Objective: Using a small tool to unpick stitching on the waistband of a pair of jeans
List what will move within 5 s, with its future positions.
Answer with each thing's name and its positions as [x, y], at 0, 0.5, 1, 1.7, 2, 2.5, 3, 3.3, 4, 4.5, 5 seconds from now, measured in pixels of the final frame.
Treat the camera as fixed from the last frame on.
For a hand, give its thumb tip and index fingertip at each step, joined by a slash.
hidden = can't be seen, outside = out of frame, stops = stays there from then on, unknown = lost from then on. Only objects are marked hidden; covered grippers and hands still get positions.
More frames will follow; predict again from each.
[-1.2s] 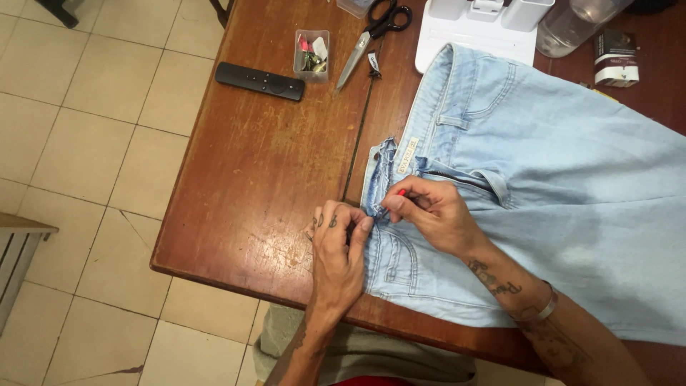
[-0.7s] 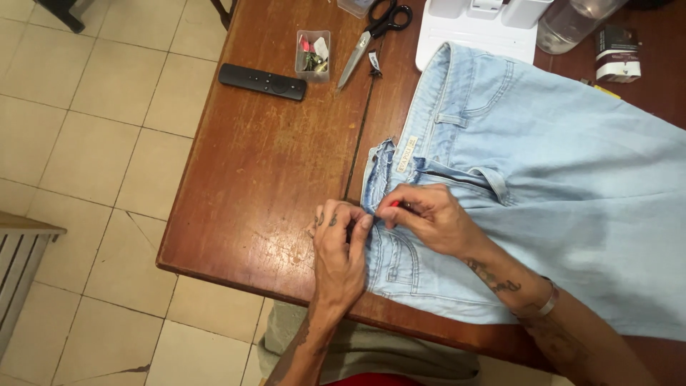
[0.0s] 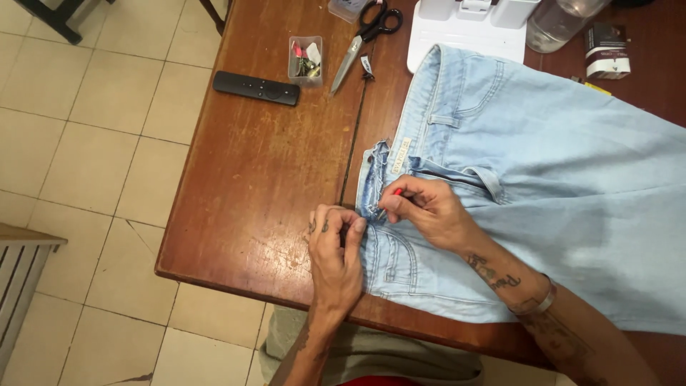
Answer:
red-handled seam ripper: [396, 193] [394, 193] [389, 210] [406, 175] [392, 189] [392, 190] [386, 194] [387, 189] [431, 141] [396, 187] [389, 194]
left hand: [357, 218]/[358, 228] [357, 216]/[361, 228] [328, 206]/[337, 215] [380, 191]/[364, 201] [354, 194]/[353, 206] [345, 196]/[351, 212] [358, 185]/[356, 207] [365, 172]/[359, 198] [387, 193]/[359, 204] [359, 197]/[356, 223] [357, 199]/[355, 226]
right hand: [384, 198]/[380, 203] [383, 199]/[379, 207] [376, 222]/[375, 227] [403, 168]/[396, 177] [390, 181]/[385, 191] [388, 188]/[380, 195] [383, 185]/[377, 201] [378, 188]/[379, 207] [432, 138]/[415, 134] [396, 179]/[391, 185] [386, 187]/[383, 191]

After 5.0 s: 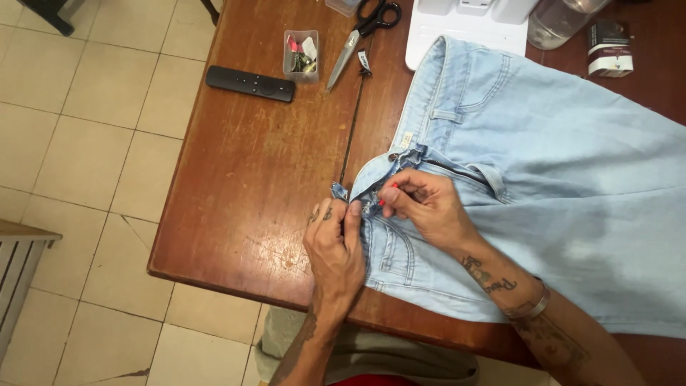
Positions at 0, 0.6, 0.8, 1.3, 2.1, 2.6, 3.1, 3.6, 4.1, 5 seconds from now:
red-handled seam ripper: [386, 196] [382, 201] [378, 202] [374, 204] [406, 171] [386, 205] [376, 212] [377, 208] [376, 210] [383, 206]
left hand: [353, 201]/[351, 229] [354, 200]/[352, 228] [353, 198]/[351, 227] [355, 191]/[355, 218] [383, 221]/[357, 239] [357, 215]/[354, 239] [351, 216]/[351, 242] [353, 215]/[351, 244] [352, 214]/[351, 243] [343, 219]/[342, 248]
right hand: [383, 189]/[380, 192] [378, 193]/[374, 197] [376, 190]/[370, 200] [367, 190]/[373, 213] [412, 154]/[399, 168] [386, 189]/[379, 203] [375, 198]/[369, 211] [375, 192]/[369, 207] [374, 193]/[369, 209] [387, 188]/[376, 208]

